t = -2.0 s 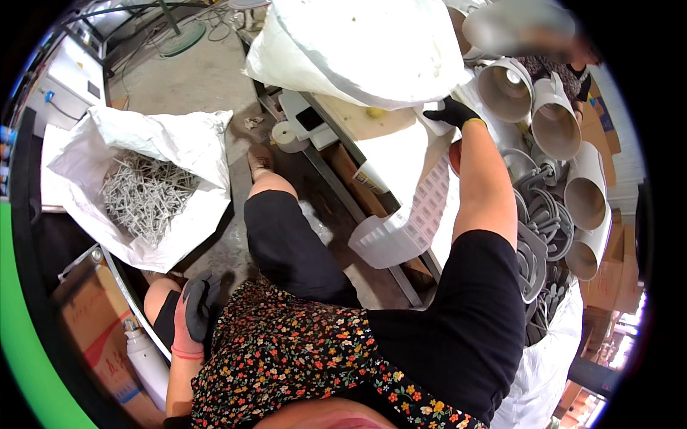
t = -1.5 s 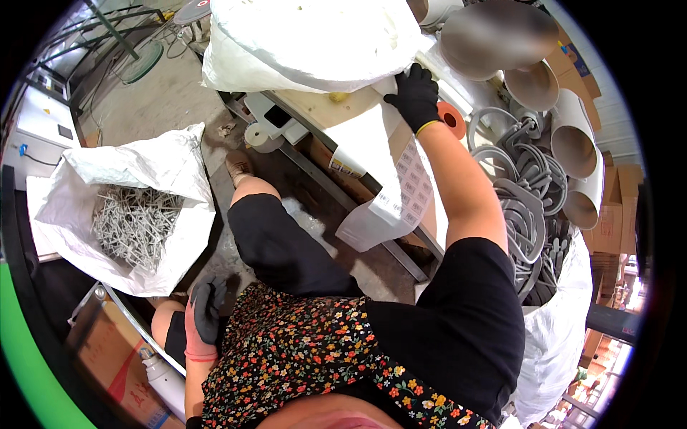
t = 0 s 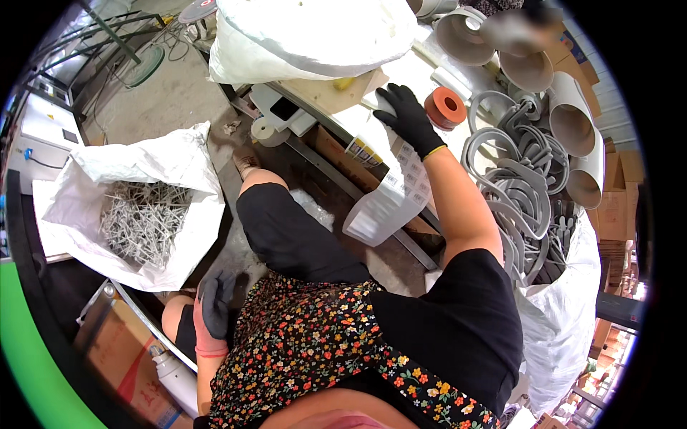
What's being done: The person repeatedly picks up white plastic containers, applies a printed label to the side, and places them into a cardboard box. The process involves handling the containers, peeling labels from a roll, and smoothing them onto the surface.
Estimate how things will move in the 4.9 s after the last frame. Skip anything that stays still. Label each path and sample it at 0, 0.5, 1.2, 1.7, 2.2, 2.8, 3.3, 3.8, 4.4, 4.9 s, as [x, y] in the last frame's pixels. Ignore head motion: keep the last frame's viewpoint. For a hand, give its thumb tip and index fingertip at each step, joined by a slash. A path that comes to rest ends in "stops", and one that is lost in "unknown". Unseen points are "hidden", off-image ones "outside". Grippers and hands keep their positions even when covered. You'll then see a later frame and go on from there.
white plastic thermos container: [177, 381] [177, 381] [177, 381] [177, 381] [188, 376] [125, 294] [211, 264] [216, 289] [215, 318] [234, 330]
left hand: [209, 284]/[219, 270] [203, 286]/[213, 274] [220, 289]/[224, 273] [179, 345]/[177, 335] [210, 416]/[212, 410] [148, 391]/[134, 380] [160, 349]/[156, 325] [185, 353]/[184, 342] [191, 389]/[190, 378] [211, 395]/[205, 385]
right hand: [382, 111]/[382, 88] [387, 81]/[386, 61] [352, 181]/[354, 168] [358, 136]/[357, 132] [363, 192]/[363, 182] [259, 209]/[253, 183] [314, 194]/[310, 168] [292, 194]/[282, 174] [288, 228]/[281, 212] [297, 251]/[294, 241]

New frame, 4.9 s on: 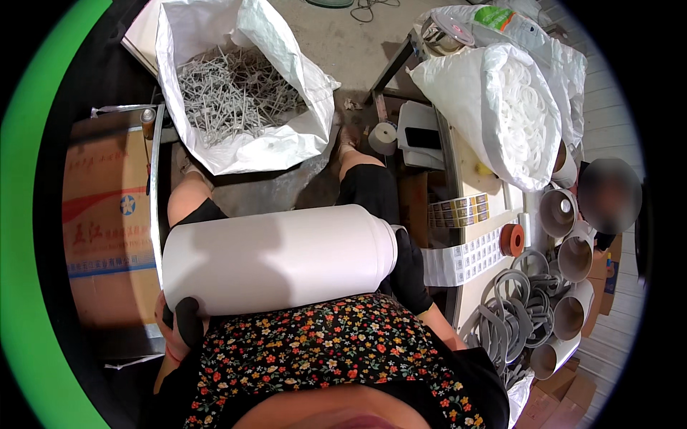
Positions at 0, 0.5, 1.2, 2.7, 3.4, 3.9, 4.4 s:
white plastic thermos container: [281, 261] [290, 243] [254, 124] [321, 88] [300, 230] [294, 229] [300, 237]
left hand: [188, 301]/[188, 287] [183, 275]/[192, 262] [172, 169]/[167, 158] [246, 178]/[237, 158] [289, 256]/[290, 199] [283, 257]/[276, 203] [296, 263]/[289, 204]
right hand: [389, 244]/[386, 235] [411, 240]/[411, 223] [332, 124]/[328, 109] [337, 123]/[335, 115] [453, 145]/[447, 132] [528, 126]/[529, 122] [324, 242]/[321, 226]

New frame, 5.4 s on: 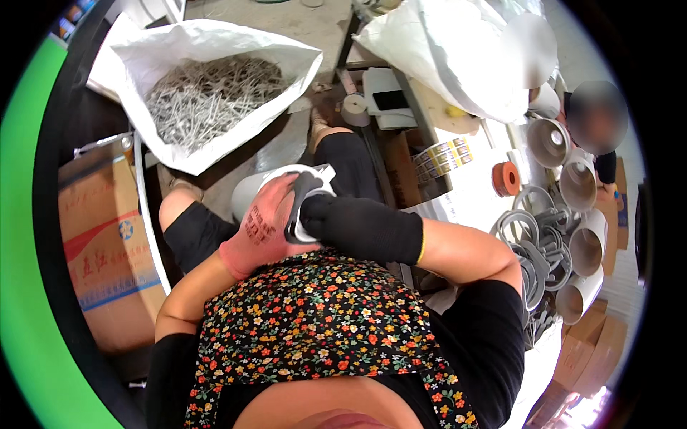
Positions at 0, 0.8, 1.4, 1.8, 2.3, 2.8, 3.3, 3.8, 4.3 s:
white plastic thermos container: [281, 198] [279, 207] [269, 207] [246, 207] [221, 184] [237, 165] [227, 165] [254, 159] [269, 160]
small white label: hidden hidden hidden hidden hidden hidden [449, 191] [373, 127] [293, 90]
left hand: [316, 245]/[309, 185] [243, 148]/[243, 130] [244, 171]/[258, 176] [205, 155]/[221, 159] [153, 132]/[168, 126] [178, 82]/[188, 78] [169, 81]/[181, 78] [190, 74]/[198, 66] [248, 58]/[247, 51]
right hand: [322, 235]/[312, 229] [321, 253]/[320, 250] [444, 210]/[454, 201] [440, 206]/[453, 196] [445, 202]/[453, 198] [446, 198]/[451, 196] [445, 200]/[449, 199] [388, 134]/[388, 128] [298, 80]/[301, 81]

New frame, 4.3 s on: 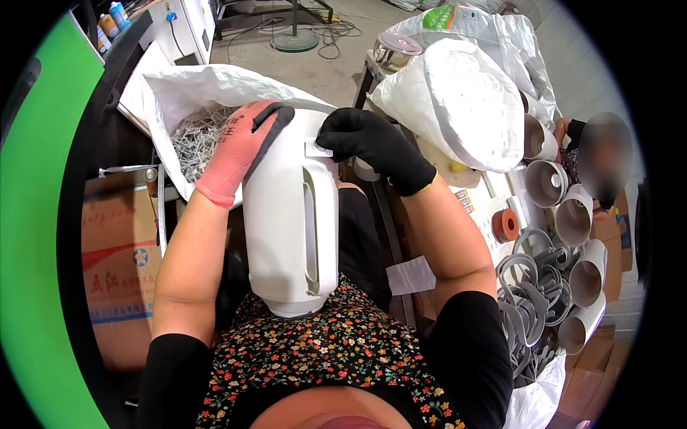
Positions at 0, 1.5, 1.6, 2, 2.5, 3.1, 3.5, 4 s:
white plastic thermos container: [292, 209] [272, 222] [269, 223] [273, 223] [269, 221] [282, 216] [265, 219] [274, 216]
gold and blue brand label: hidden hidden hidden hidden [464, 194] [349, 203] [285, 197] [283, 194]
strip of gold and blue labels: [463, 202] [463, 202] [463, 202] [446, 211] stops
left hand: [281, 115]/[279, 108] [230, 132]/[245, 121] [229, 135]/[243, 129] [233, 134]/[245, 133] [230, 134]/[239, 133] [260, 132]/[264, 115] [234, 126]/[239, 122] [251, 136]/[254, 117]
right hand: [322, 141]/[325, 141] [310, 203]/[296, 193] [340, 208]/[331, 196] [458, 197]/[468, 191] [461, 193]/[466, 192] [369, 201]/[369, 198] [309, 197]/[305, 190] [308, 193]/[306, 187]

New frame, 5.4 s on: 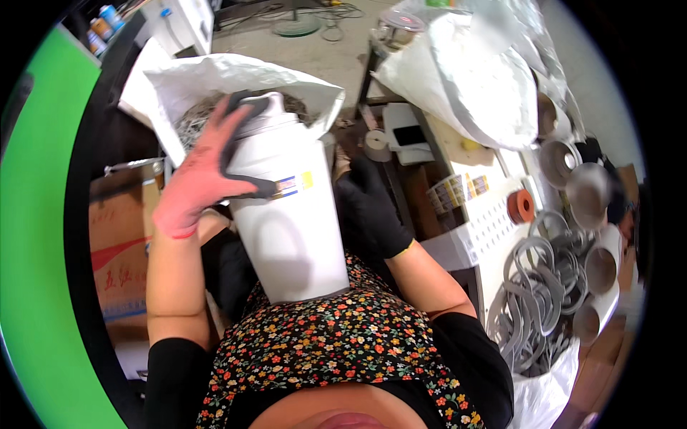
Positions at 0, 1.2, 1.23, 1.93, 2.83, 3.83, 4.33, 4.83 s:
white plastic thermos container: [288, 202] [267, 191] [265, 190] [281, 224] [283, 215] [274, 227] [284, 225] [281, 227]
grey curved plastic handle: hidden hidden hidden [537, 249] [258, 197] [243, 242] [253, 243] [252, 245]
left hand: [255, 186]/[250, 106] [212, 168]/[199, 135] [217, 173]/[203, 138] [261, 228]/[253, 186] [273, 251]/[237, 190] [262, 260]/[238, 214] [279, 258]/[263, 212] [278, 260]/[260, 213]
right hand: [339, 187]/[345, 166] [436, 211]/[438, 198] [454, 217]/[458, 204] [514, 259]/[515, 257] [313, 261]/[297, 247] [305, 272]/[304, 266] [309, 274]/[303, 267] [308, 276]/[299, 270]

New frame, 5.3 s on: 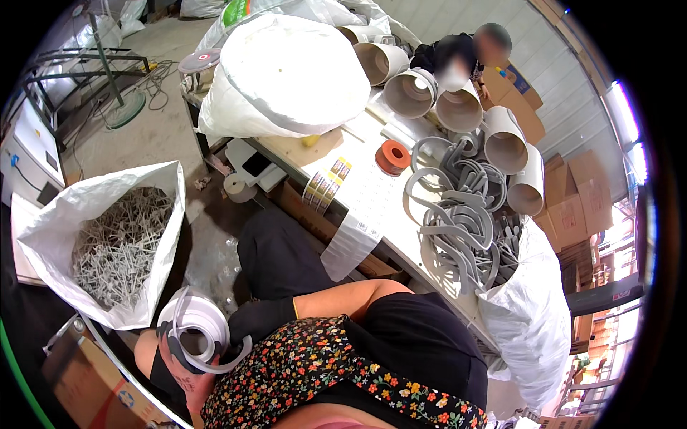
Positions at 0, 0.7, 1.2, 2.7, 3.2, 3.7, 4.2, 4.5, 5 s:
white plastic thermos container: [196, 329] [174, 332] [185, 359] [224, 324] [192, 349] [171, 330] [400, 58] [413, 49] hidden
grey curved plastic handle: [189, 357] [138, 249] [129, 240] [150, 234] [124, 251] [159, 318] hidden hidden hidden
left hand: [216, 354]/[172, 330] [188, 359]/[124, 346] [221, 385]/[148, 369] [165, 320]/[170, 302] [127, 333]/[126, 312] [178, 330]/[168, 313] [216, 330]/[214, 313] [195, 332]/[196, 319] [159, 413]/[158, 411]
right hand: [247, 349]/[239, 346] [208, 279]/[199, 264] [175, 259]/[169, 266] [224, 246]/[210, 248] [182, 265]/[173, 263] [232, 253]/[219, 270] [416, 62]/[406, 53] [345, 42]/[340, 34] [243, 328]/[235, 331]

